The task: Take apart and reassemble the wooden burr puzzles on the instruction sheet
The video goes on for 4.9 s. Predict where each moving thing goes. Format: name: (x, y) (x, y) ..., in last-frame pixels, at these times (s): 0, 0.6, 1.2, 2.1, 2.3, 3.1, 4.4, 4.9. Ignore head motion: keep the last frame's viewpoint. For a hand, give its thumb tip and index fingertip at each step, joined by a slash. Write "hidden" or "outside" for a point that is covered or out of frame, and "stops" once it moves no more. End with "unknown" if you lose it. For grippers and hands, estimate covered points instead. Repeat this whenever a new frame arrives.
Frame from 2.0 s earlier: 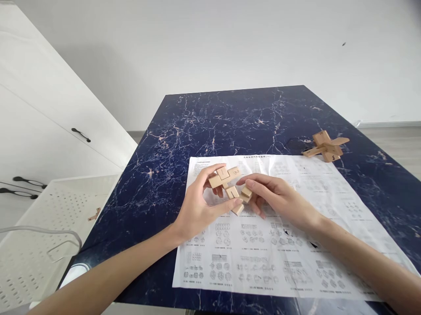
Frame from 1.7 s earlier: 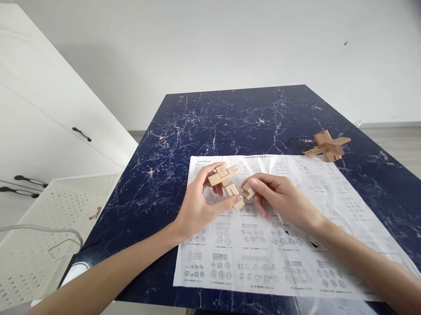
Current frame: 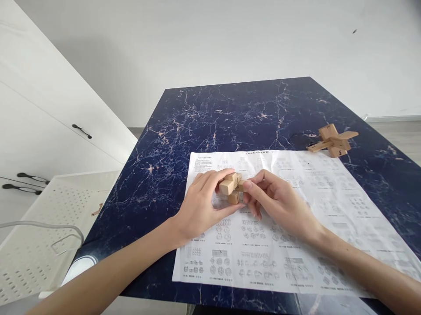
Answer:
pale blocky wooden burr puzzle: (231, 186) (231, 187) (231, 188) (230, 190) (231, 190) (234, 188) (237, 196) (240, 203)
pale notched wooden block: (240, 186) (241, 185) (242, 185) (241, 185) (241, 185) (242, 185) (244, 192) (245, 198)
left hand: (243, 205)/(235, 174) (244, 205)/(234, 174) (245, 206)/(235, 176) (246, 207)/(233, 178) (245, 207)/(232, 179) (249, 211)/(235, 178) (252, 231)/(246, 188) (257, 245)/(249, 196)
right hand: (243, 180)/(252, 194) (243, 180)/(253, 195) (244, 181)/(253, 197) (243, 185)/(254, 197) (244, 184)/(253, 197) (253, 179)/(259, 198) (250, 193)/(257, 213) (254, 203)/(266, 221)

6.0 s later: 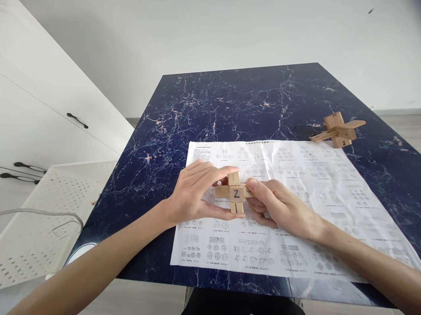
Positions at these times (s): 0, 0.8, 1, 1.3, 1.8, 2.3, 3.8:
pale blocky wooden burr puzzle: (235, 192) (233, 183) (240, 176) (315, 162) (349, 156) (357, 165) (360, 166)
pale notched wooden block: (236, 193) (232, 188) (235, 175) hidden hidden hidden hidden
left hand: (247, 213)/(242, 175) (243, 203)/(241, 164) (240, 196)/(234, 152) (233, 187)/(234, 158) (231, 179)/(231, 154) (233, 177)/(230, 149) unknown
right hand: (244, 180)/(268, 210) (245, 177)/(261, 197) (250, 168)/(269, 190) (326, 160)/(348, 188) (356, 155)/(355, 179) (353, 165)/(346, 184) (249, 164)/(248, 153)

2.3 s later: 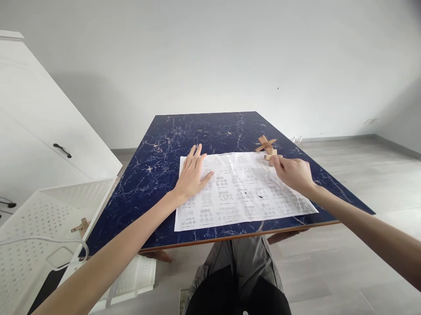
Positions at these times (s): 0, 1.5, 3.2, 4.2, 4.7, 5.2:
right hand: (273, 159)/(278, 173) (224, 170)/(223, 163) unknown

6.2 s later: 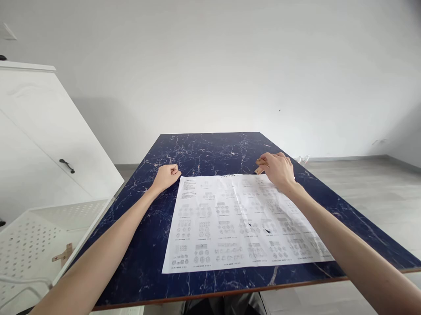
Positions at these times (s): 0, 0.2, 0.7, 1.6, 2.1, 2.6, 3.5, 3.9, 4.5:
brown wooden cross puzzle with slotted slat: (262, 166) (253, 168) (242, 172) (221, 186) (212, 193) (207, 191) (206, 196) stops
left hand: (184, 170)/(180, 170) (184, 171)/(179, 174) (186, 174)/(177, 180) (207, 185)/(206, 195) (211, 193)/(206, 205) (219, 208)/(205, 179) (213, 212)/(210, 189) (214, 214)/(211, 188) (216, 216)/(212, 198)
right hand: (264, 163)/(260, 162) (259, 158)/(255, 160) (240, 162)/(241, 163) (222, 171)/(218, 173) (216, 181)/(212, 182) (216, 182)/(214, 184) (213, 191)/(212, 191) stops

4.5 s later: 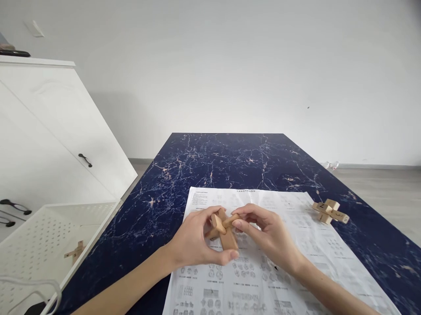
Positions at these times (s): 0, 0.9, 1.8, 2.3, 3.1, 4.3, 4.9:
brown wooden cross puzzle with slotted slat: (223, 227) (221, 227) (229, 202) (227, 204) (230, 205) (225, 213) (226, 213)
flat notched wooden slat marked 3: hidden hidden hidden hidden (229, 212) (225, 219) (226, 218)
left hand: (235, 256)/(229, 224) (230, 258)/(229, 211) (226, 216)/(217, 200) (222, 212)/(216, 233) (224, 220)/(220, 244) (228, 225)/(213, 199) (227, 222)/(213, 199)
right hand: (234, 222)/(233, 220) (230, 232)/(229, 229) (241, 203)/(227, 209) (239, 215)/(227, 215) (244, 215)/(236, 212) stops

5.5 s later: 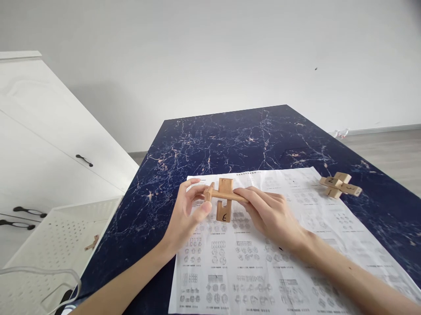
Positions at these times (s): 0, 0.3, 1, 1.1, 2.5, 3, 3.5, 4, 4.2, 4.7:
brown wooden cross puzzle with slotted slat: (226, 195) (228, 191) (225, 196) (225, 195) (228, 190) (232, 186) (233, 182) (233, 182) (241, 172) (245, 173)
flat notched wooden slat: (209, 193) (202, 187) (190, 182) stops
flat notched wooden slat marked 3: (225, 201) (228, 197) (224, 202) (224, 202) (226, 197) (229, 198) (228, 200) (227, 201) (242, 219) (218, 195)
left hand: (211, 200)/(202, 183) (203, 190)/(193, 177) (200, 189)/(182, 178) (200, 189)/(182, 179) (225, 211)/(227, 231) (228, 214)/(229, 236) (226, 211)/(226, 235) (226, 212)/(224, 238) (239, 230)/(234, 257) (208, 204)/(199, 218)
right hand: (244, 199)/(235, 197) (247, 196)/(237, 193) (243, 199)/(235, 199) (244, 199)/(235, 199) (244, 198)/(236, 194) (247, 195)/(241, 191) (246, 191)/(243, 192) (246, 190)/(243, 194) (250, 183)/(249, 192) (252, 180)/(250, 188)

